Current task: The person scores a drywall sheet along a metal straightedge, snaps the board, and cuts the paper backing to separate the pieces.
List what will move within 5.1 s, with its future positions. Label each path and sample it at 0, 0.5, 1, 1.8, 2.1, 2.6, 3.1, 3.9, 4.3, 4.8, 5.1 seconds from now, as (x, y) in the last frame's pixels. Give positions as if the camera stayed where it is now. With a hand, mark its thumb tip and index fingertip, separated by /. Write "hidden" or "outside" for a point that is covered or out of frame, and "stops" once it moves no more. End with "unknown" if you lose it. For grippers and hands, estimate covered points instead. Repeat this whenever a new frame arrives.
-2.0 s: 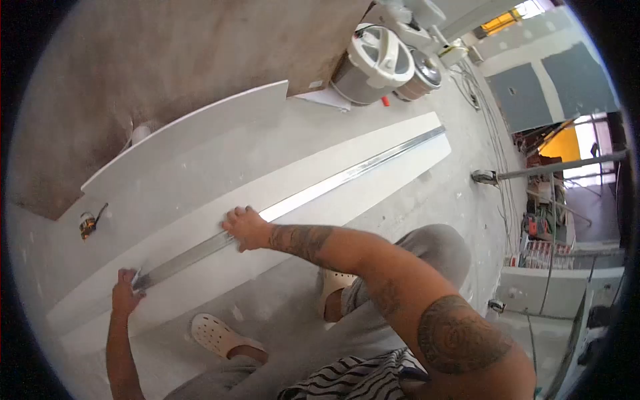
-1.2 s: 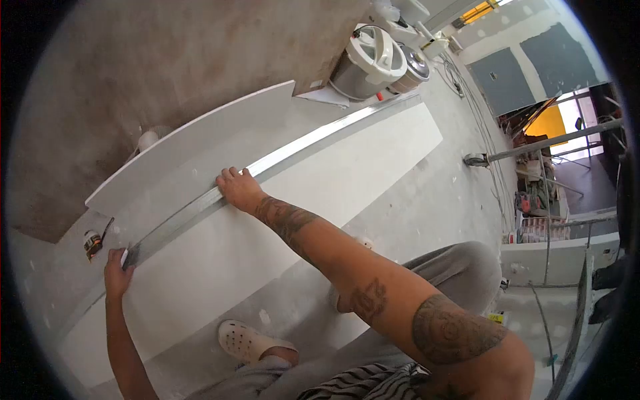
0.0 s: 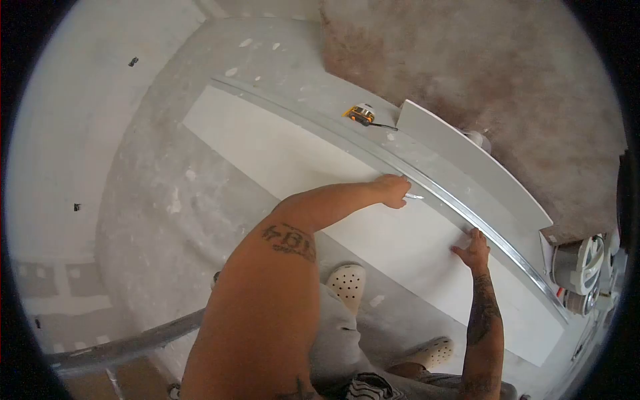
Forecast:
utility knife: (412, 196) (410, 199) (417, 199) (381, 300) (380, 307) (422, 299) (440, 289) (487, 268) (474, 258) (489, 231) (507, 247)
wide drywall sheet: (385, 225) (383, 228) (388, 231) (456, 301) (458, 300) (459, 278) (449, 265) (446, 272) (467, 272) (491, 280) (519, 303)
left hand: (401, 202)/(402, 191) (400, 204)/(399, 194) (393, 206)/(400, 192) (365, 295)/(379, 289) (366, 295)/(380, 292) (408, 289)/(420, 284) (434, 291)/(444, 284) (487, 278)/(474, 277) (474, 272)/(467, 268) (483, 240)/(486, 234) (502, 261)/(503, 243)
right hand: (454, 249)/(471, 229) (450, 243)/(468, 235) (484, 286)/(491, 269) (484, 362)/(480, 368) (471, 341)/(456, 346) (497, 357)/(488, 363) (485, 313)/(483, 306) (472, 311)/(471, 309) (488, 302)/(488, 316) (518, 321)/(516, 334) (519, 324)/(521, 337)

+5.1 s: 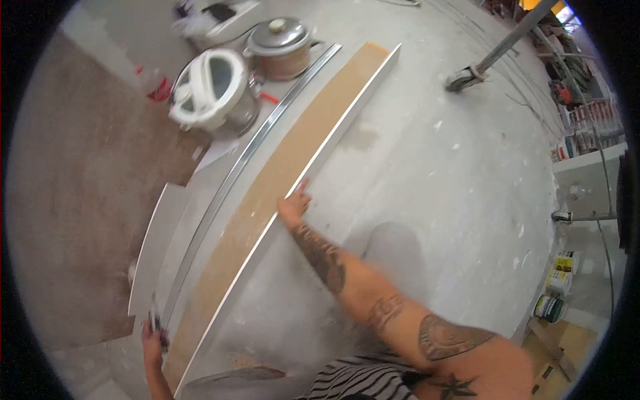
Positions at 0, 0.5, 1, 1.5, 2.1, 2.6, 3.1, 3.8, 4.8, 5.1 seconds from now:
utility knife: (155, 318) (222, 210) (380, 68) (390, 60) (373, 71) (385, 62) (390, 60) (380, 71) (302, 177) (282, 203)
wide drywall sheet: (255, 205) (306, 149) (332, 117) (342, 86) (329, 108) (339, 93) (345, 83) (321, 107) (280, 176) (277, 188)
left hand: (159, 331)/(155, 319) (220, 225)/(216, 208) (376, 72)/(378, 65) (388, 62)/(388, 55) (371, 75)/(372, 68) (383, 64)/(382, 60) (389, 60)/(388, 57) (377, 75)/(378, 68) (292, 189)/(297, 175) (272, 222)/(276, 206)
right hand: (282, 196)/(308, 178) (328, 157)/(349, 143) (324, 154)/(343, 141) (327, 158)/(346, 144) (324, 148)/(344, 143) (327, 161)/(345, 150) (326, 160)/(344, 149) (323, 155)/(340, 144) (324, 146)/(341, 140) (324, 148)/(341, 141)

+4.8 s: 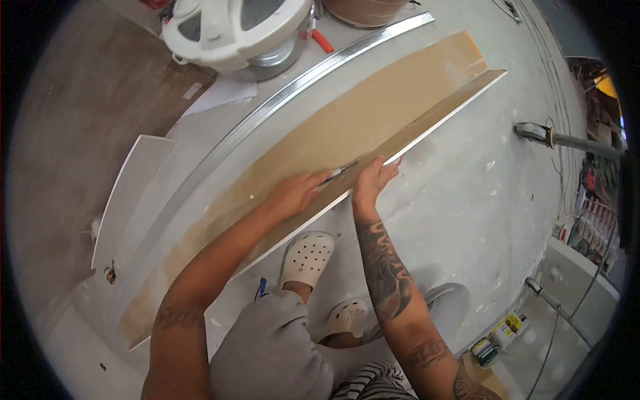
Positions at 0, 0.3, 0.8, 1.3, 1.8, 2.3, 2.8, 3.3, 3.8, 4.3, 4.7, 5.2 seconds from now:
utility knife: (333, 176) (297, 202) (157, 304) (126, 311) (317, 176) (290, 218) (224, 267) (178, 304) (165, 327) (187, 309) (207, 257) (258, 236)
wide drywall sheet: (305, 165) (294, 176) (252, 221) (237, 227) (238, 227) (215, 243) (204, 252) (212, 256) (216, 250) (203, 262) (214, 248) (219, 236)
left hand: (314, 187)/(327, 170) (278, 224)/(288, 204) (167, 318)/(158, 307) (129, 322)/(120, 307) (305, 182)/(315, 167) (282, 225)/(290, 209) (217, 272)/(222, 260) (171, 311)/(174, 303) (167, 337)/(162, 327) (188, 313)/(183, 304) (201, 263)/(201, 250) (253, 243)/(259, 228)
right hand: (382, 154)/(402, 150) (380, 155)/(400, 149) (316, 201)/(351, 183) (357, 164)/(385, 159) (253, 264)/(286, 246) (246, 267)/(274, 253) (242, 266)/(270, 249) (249, 263)/(278, 248) (253, 249)/(285, 238) (291, 207)/(302, 201) (273, 233)/(292, 214) (281, 235)/(296, 221)

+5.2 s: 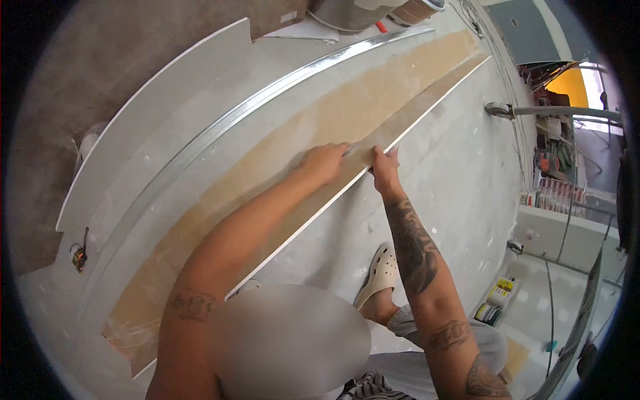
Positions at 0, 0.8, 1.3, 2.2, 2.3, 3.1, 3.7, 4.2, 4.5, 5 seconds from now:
utility knife: (348, 149) (234, 247) (142, 319) (213, 265) (239, 230) (224, 267) (154, 342) (113, 349) (207, 261) (222, 224)
wide drywall sheet: (280, 165) (235, 219) (216, 239) (238, 213) (234, 216) (223, 236) (218, 250) (219, 242) (244, 218) (281, 171)
narrow drywall strip: hidden hidden hidden hidden hidden hidden hidden (265, 260) (282, 240) (316, 218)
left hand: (341, 157)/(347, 142) (225, 261)/(231, 244) (143, 328)/(138, 314) (214, 275)/(212, 259) (229, 241)/(230, 222) (212, 283)/(221, 262) (148, 349)/(152, 335) (116, 358)/(107, 347) (202, 271)/(200, 251) (225, 234)/(217, 213)
right hand: (375, 144)/(383, 136) (373, 136)/(380, 130) (357, 152)/(354, 145) (358, 146)/(361, 137) (360, 153)/(364, 140) (362, 149)/(364, 140) (368, 146)/(364, 141) (364, 155)/(361, 156) (340, 181)/(347, 169) (339, 216)/(375, 201)

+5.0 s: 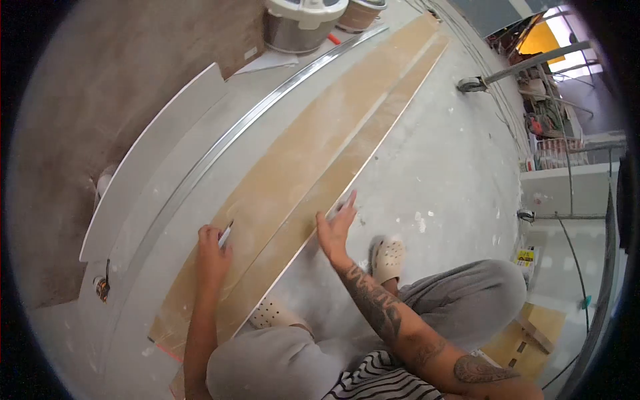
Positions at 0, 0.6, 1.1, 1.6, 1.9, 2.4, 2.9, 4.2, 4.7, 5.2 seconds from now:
utility knife: (225, 236) (221, 227) (185, 224) (145, 287) (211, 280) (190, 266) (177, 365) (222, 392) (192, 376) (193, 375)
wide drywall sheet: (270, 185) (268, 183) (258, 185) (256, 169) (197, 252) stops
narrow drywall strip: (305, 217) (308, 214) (308, 214) (316, 201) (325, 188) (309, 146) (222, 223) (244, 264) stops
left hand: (229, 244)/(219, 227) (233, 237)/(201, 215) (189, 241)/(181, 235) (152, 296)/(144, 291) (215, 285)/(205, 273) (206, 273)/(193, 264) (184, 375)/(179, 369) (229, 393)/(227, 389) (194, 378)/(200, 377) (194, 374)/(203, 374)
right hand: (323, 210)/(351, 191) (310, 165)/(310, 126) (306, 141)/(292, 112) (356, 198)/(324, 176) (337, 182)/(317, 177) (305, 154)/(300, 154) (289, 158)/(283, 149) (320, 196)/(311, 189) (316, 196)/(309, 192) (314, 195)/(309, 190)

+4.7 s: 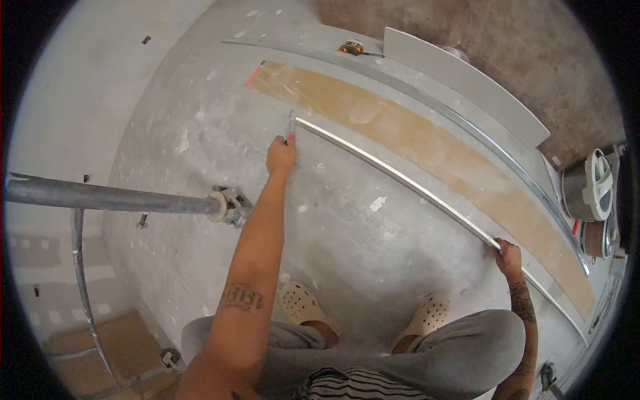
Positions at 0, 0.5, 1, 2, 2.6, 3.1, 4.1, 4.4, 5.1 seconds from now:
utility knife: (290, 130) (292, 131) (294, 128) (444, 214) (304, 141) (418, 203) (423, 208) (314, 149) (313, 147)
narrow drywall strip: (425, 194) (424, 192) (426, 194) (448, 210) (428, 204) (436, 201) (436, 202) (423, 196) (411, 189)
left hand: (291, 131)/(286, 141) (297, 132)/(291, 144) (301, 130)/(292, 139) (437, 222)/(423, 221) (308, 145)/(296, 152) (419, 212)/(403, 212) (428, 214)/(413, 217) (321, 155)/(307, 160) (318, 152)/(303, 157)
right hand: (494, 247)/(496, 241) (494, 246)/(497, 240) (495, 248)/(496, 239) (497, 250)/(498, 241) (498, 255)/(501, 250) (496, 249)/(501, 244) (531, 278)/(535, 273) (508, 261)/(511, 257) (473, 232)/(478, 230)

